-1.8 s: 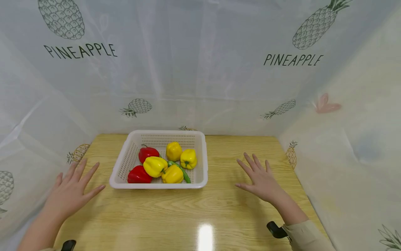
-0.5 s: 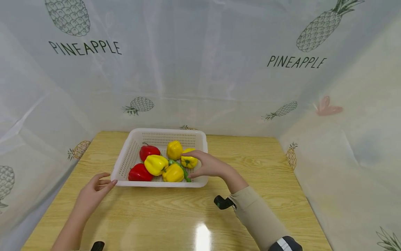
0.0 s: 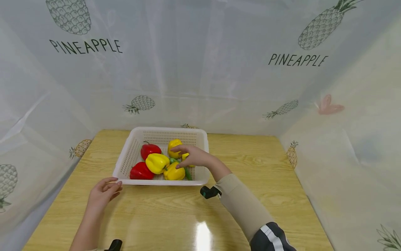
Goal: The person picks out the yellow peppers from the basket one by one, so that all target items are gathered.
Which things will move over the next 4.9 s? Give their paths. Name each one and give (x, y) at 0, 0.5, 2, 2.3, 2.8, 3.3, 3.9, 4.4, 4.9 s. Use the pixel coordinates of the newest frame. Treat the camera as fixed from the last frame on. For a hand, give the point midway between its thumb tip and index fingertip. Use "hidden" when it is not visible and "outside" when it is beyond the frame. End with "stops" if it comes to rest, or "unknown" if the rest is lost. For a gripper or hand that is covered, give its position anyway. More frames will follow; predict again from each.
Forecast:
yellow bell pepper: (157, 163) (157, 163) (156, 161) (157, 157) (167, 149) (181, 148) (197, 146) (207, 145) (215, 145)
right hand: (172, 161) (165, 161) (158, 160) (159, 155) (168, 148) (182, 145) (198, 142) (209, 141) (217, 140)

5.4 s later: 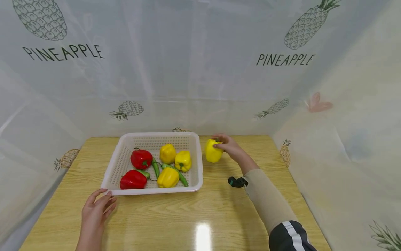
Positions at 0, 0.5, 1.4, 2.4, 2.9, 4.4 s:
right hand: (213, 141) (213, 142) (212, 145) (212, 151) (213, 150) (215, 145)

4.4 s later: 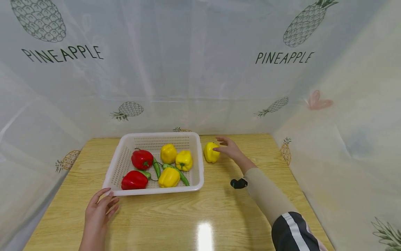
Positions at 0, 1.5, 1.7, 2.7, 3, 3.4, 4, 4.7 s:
right hand: (215, 144) (184, 159) (178, 162) (172, 172) (171, 172) (170, 173) (169, 176) (171, 176)

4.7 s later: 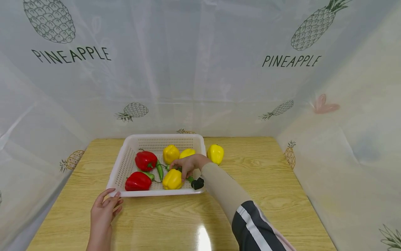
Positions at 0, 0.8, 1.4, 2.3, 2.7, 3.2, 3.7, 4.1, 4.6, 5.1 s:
yellow bell pepper: (173, 180) (174, 179) (181, 176) (191, 168) (200, 163) (217, 159) (227, 158) (233, 157) (235, 159) (235, 160)
right hand: (175, 178) (174, 178) (179, 175) (189, 164) (200, 159) (217, 155) (229, 156) (235, 155) stops

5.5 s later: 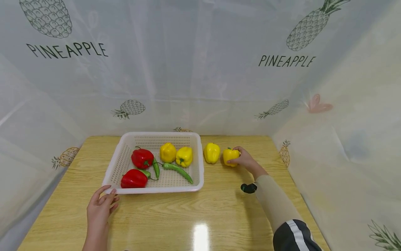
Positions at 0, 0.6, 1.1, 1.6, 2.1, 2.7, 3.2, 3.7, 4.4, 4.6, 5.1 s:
right hand: (232, 157) (230, 155) (231, 153) (231, 152) (232, 152) (231, 151) (226, 142) (212, 143) (193, 149) (189, 150) (183, 151)

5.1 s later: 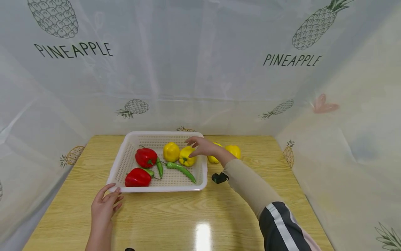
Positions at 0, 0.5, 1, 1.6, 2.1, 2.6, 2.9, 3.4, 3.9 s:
yellow bell pepper: (188, 156) (187, 157) (186, 158) (185, 164) stops
right hand: (187, 151) (182, 155) (182, 157) (183, 162) (183, 166) (182, 166) (182, 164) (183, 167) (185, 168)

